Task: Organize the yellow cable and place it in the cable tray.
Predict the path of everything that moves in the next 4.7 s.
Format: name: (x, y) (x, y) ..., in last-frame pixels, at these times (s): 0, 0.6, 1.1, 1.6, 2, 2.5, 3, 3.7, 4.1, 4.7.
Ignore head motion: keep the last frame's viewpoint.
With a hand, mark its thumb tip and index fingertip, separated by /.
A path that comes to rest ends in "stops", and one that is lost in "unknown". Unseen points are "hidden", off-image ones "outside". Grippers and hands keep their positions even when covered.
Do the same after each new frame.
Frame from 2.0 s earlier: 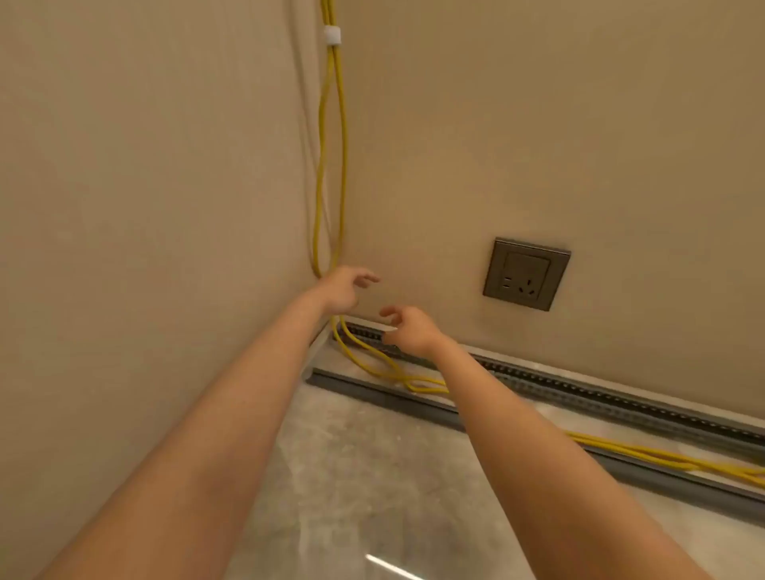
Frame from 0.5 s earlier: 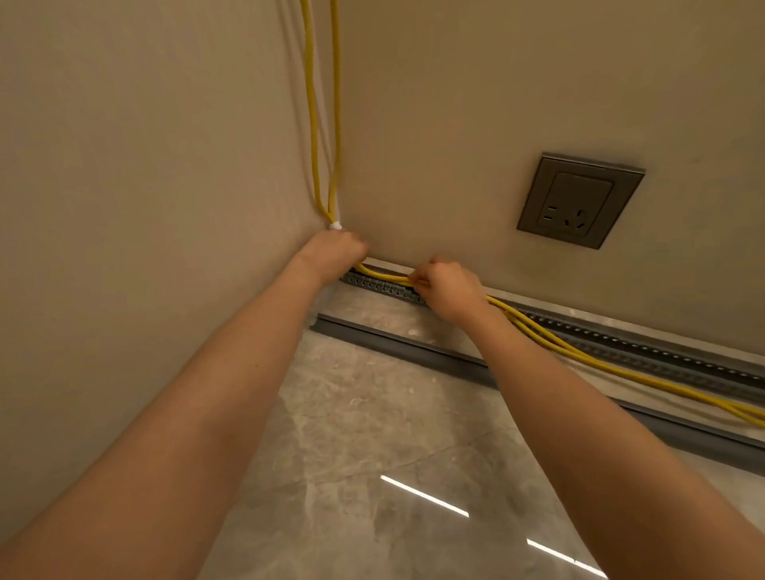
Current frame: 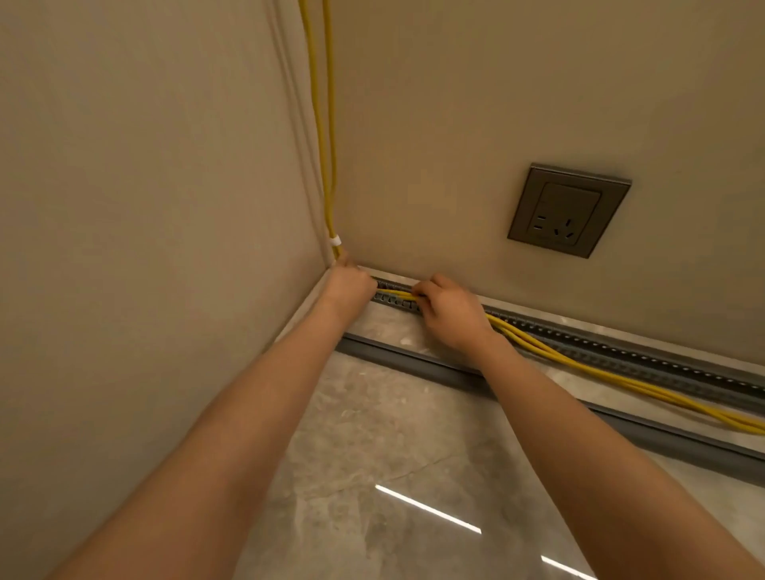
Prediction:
yellow cable: (399, 294) (429, 298) (438, 301) (447, 306) (538, 329) (530, 325) (498, 319) (555, 334) (580, 344) (622, 356)
left hand: (356, 278)/(355, 278) (407, 295)/(411, 286) (404, 297)/(410, 289) (410, 295)/(421, 285) (448, 316)/(449, 302) (446, 326)/(451, 310) (442, 329)/(446, 304) (469, 331)/(471, 309) (535, 356)/(543, 326) (539, 350)/(541, 326)
right hand: (419, 294)/(410, 281) (456, 310)/(433, 281) (463, 303)/(455, 291) (471, 316)/(463, 307) (470, 328)/(464, 313) (462, 326)/(458, 306) (542, 342)/(529, 307) (623, 349)/(600, 328) (612, 357)/(595, 334) (686, 388)/(658, 345)

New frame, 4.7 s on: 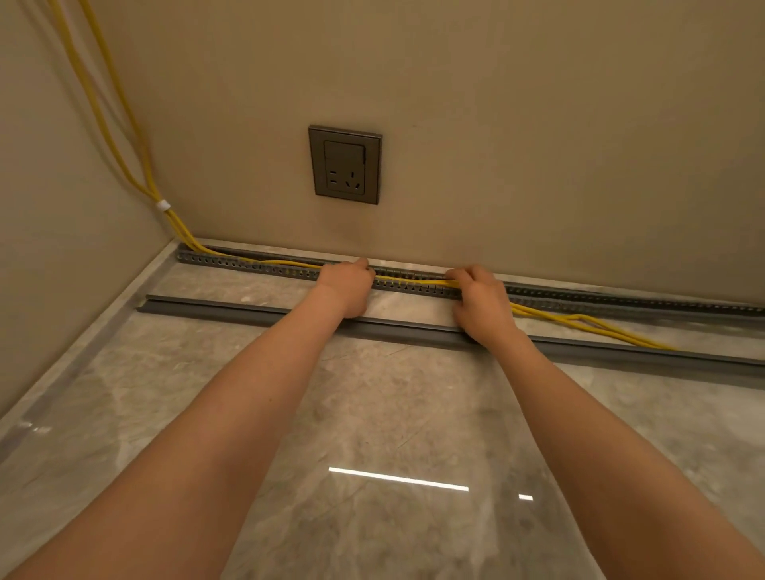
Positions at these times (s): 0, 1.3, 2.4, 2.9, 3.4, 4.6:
yellow cable: (418, 282) (473, 282) (497, 296) (559, 303) (561, 301) (507, 294)
left hand: (360, 289)/(367, 272) (381, 294)/(366, 280) (477, 315)/(472, 280) (525, 315)/(516, 285) (522, 318)/(518, 288) (580, 321)/(575, 298)
right hand: (465, 300)/(449, 271) (530, 291)/(515, 284) (524, 315)/(508, 285) (603, 321)/(595, 295) (600, 312)/(592, 293) (604, 297)/(591, 292)

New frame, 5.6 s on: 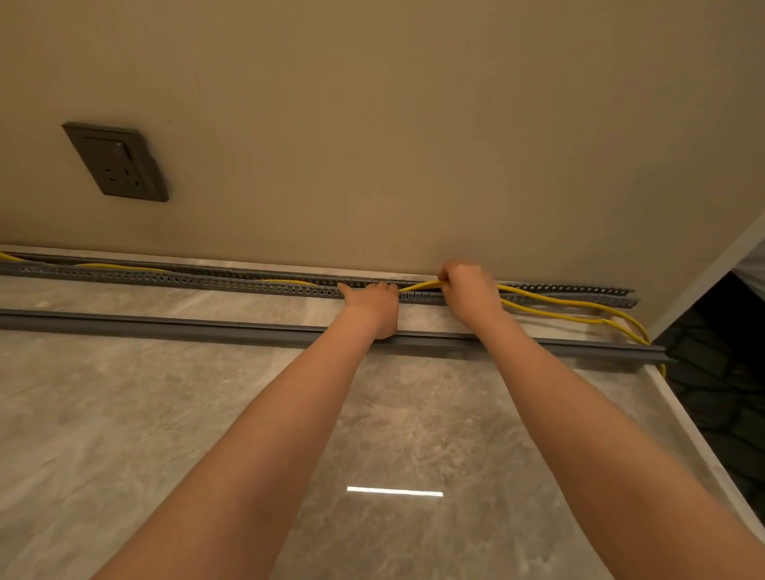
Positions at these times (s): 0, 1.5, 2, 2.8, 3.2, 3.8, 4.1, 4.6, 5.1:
yellow cable: (420, 286) (477, 292) (489, 292) (462, 296) (552, 292) (562, 292) (570, 291) (597, 292) (608, 291)
left hand: (383, 314)/(389, 283) (442, 310)/(450, 271) (443, 309)/(446, 291) (508, 300)/(500, 284) (506, 306)/(507, 279) (513, 303)/(513, 287) (512, 293)/(513, 285) (545, 291)/(550, 286) (541, 286)/(544, 286)
right hand: (453, 278)/(445, 276) (489, 299)/(468, 273) (523, 286)/(510, 277) (527, 307)/(510, 288) (582, 325)/(566, 304) (588, 312)/(580, 300) (583, 279)/(570, 281) (598, 301)/(591, 275) (622, 291)/(617, 283)

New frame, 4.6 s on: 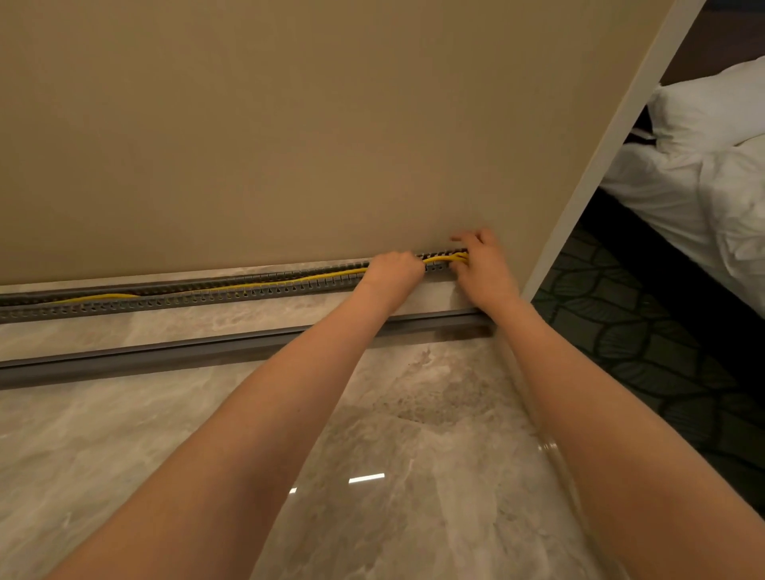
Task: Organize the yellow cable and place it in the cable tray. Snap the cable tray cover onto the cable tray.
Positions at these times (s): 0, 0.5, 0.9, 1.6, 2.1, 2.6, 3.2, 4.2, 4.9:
yellow cable: (438, 258) (444, 255) (458, 255) (465, 257) (465, 256) (561, 452) stops
gray cable tray cover: (227, 348) (227, 348) (227, 348) (227, 348) (227, 348) (250, 330) (269, 284) (257, 290) (259, 295)
gray slotted cable tray: (245, 291) (245, 291) (245, 291) (245, 291) (245, 291) (245, 291) (245, 291) (233, 309) (253, 311)
left hand: (399, 264)/(409, 257) (394, 258)/(403, 258) (434, 250)/(434, 250) (433, 248)/(439, 248) (456, 263)/(453, 251) (430, 331)/(430, 300) (440, 254)/(445, 249) (436, 279)/(427, 268) (409, 285)/(412, 278)
right hand: (459, 265)/(452, 239) (478, 251)/(477, 243) (491, 259)/(473, 241) (501, 251)/(486, 250) (516, 275)/(485, 249) (478, 320)/(471, 304) (501, 251)/(504, 233) (487, 285)/(498, 264) (501, 281)/(501, 268)

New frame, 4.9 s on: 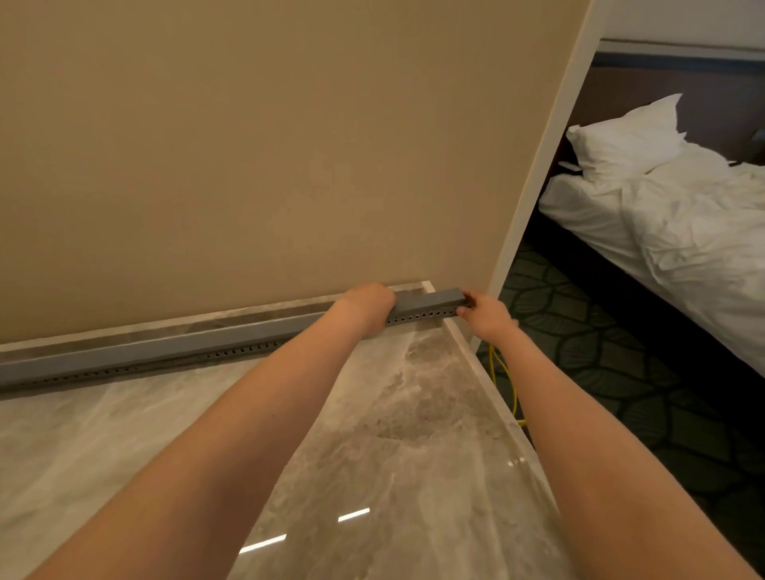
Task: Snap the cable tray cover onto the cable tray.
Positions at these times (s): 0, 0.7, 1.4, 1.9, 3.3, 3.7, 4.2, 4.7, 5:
gray cable tray cover: (233, 336) (288, 324) (285, 320) (289, 324) (246, 324) (243, 326) (257, 325) (260, 306) (264, 322)
gray slotted cable tray: (227, 353) (323, 334) (324, 335) (329, 336) (284, 343) (288, 347) (302, 351) (308, 352) (310, 353)
left hand: (378, 315)/(380, 309) (441, 300)/(444, 280) (431, 297)/(438, 279) (438, 301)/(450, 280) (396, 307)/(389, 287) (388, 302)/(368, 300) (401, 300)/(392, 297) (405, 301)/(396, 294) (403, 309)/(396, 294)
right hand: (458, 305)/(457, 293) (461, 307)/(457, 295) (460, 304)/(455, 294) (461, 308)/(459, 302) (463, 292)/(443, 289) (464, 294)/(450, 287) (472, 294)/(463, 280) (469, 298)/(464, 293) (468, 303)/(464, 295)

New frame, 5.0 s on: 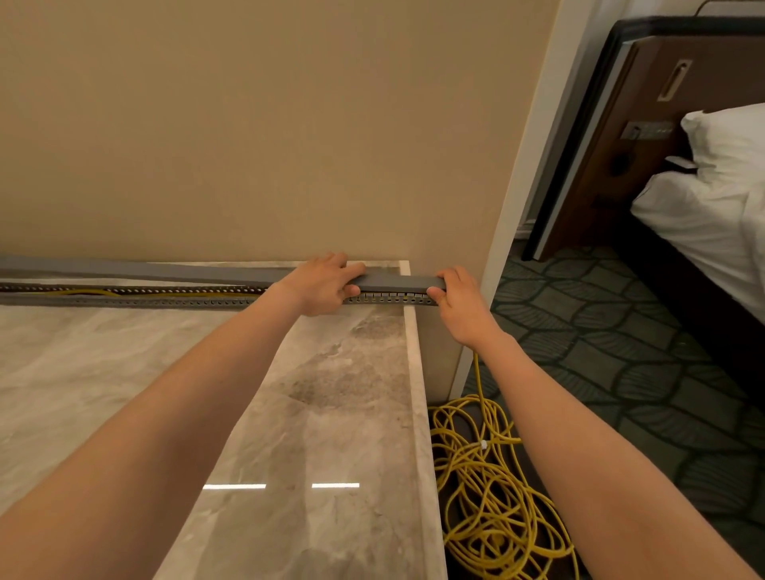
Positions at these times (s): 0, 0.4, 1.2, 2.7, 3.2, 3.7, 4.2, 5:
gray cable tray cover: (221, 274) (226, 280) (225, 282) (259, 274) (268, 278) (263, 276) (266, 275) (271, 277)
gray slotted cable tray: (215, 299) (220, 300) (207, 301) (252, 298) (258, 299) (253, 298) (259, 299) (266, 299)
left hand: (358, 283)/(361, 268) (357, 288)/(354, 276) (352, 293)/(354, 276) (425, 289)/(427, 281) (428, 295)/(419, 293) (421, 291)/(416, 284) (424, 289)/(423, 285) (427, 284)/(431, 268)
right hand: (432, 287)/(436, 281) (427, 291)/(432, 281) (426, 301)/(436, 281) (456, 295)/(459, 281) (453, 301)/(453, 290) (449, 299)/(454, 287) (449, 306)/(457, 286) (447, 302)/(446, 292)

